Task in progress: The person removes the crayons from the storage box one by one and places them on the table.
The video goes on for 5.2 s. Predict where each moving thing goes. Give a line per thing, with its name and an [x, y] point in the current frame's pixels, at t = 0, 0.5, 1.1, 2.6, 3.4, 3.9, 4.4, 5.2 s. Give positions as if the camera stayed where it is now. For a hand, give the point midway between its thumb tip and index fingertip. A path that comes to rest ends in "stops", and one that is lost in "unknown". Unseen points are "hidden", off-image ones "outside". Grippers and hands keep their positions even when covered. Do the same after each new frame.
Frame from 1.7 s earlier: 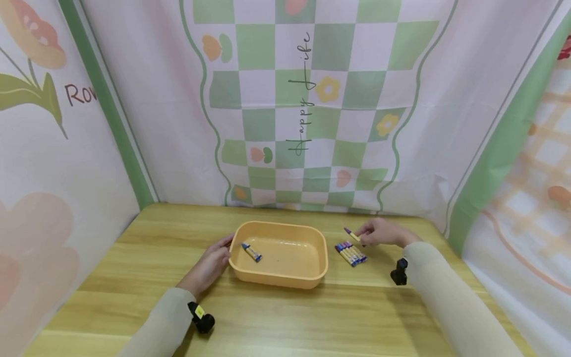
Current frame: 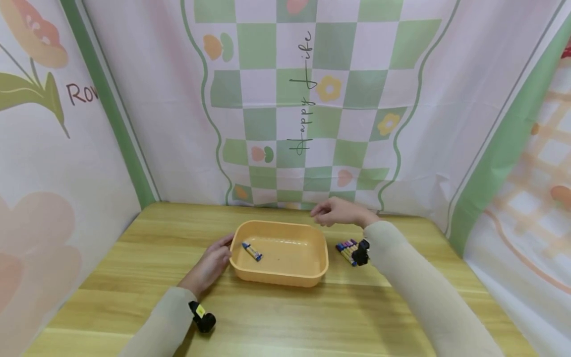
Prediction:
white crayon: [253, 250] [253, 250] [253, 250] [255, 251] [256, 247] [291, 226] [356, 230] [365, 247]
right hand: [325, 219] [284, 232] [270, 246] [269, 250] [271, 248] [307, 226] [370, 231] [379, 249]

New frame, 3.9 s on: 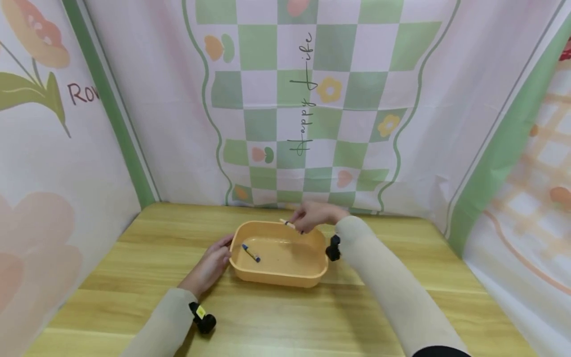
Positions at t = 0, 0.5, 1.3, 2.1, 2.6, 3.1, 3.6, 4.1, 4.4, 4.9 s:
white crayon: [291, 226] [356, 230] [364, 248] stops
right hand: [307, 227] [369, 232] [379, 250] [364, 229] [330, 220] [291, 230] [271, 247] [263, 251] [263, 253] [268, 249]

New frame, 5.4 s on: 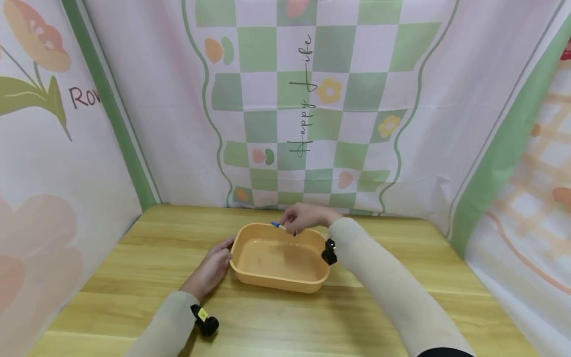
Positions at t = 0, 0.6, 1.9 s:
blue crayon: [284, 228] [345, 226] [369, 249]
right hand: [296, 229] [355, 226] [382, 250]

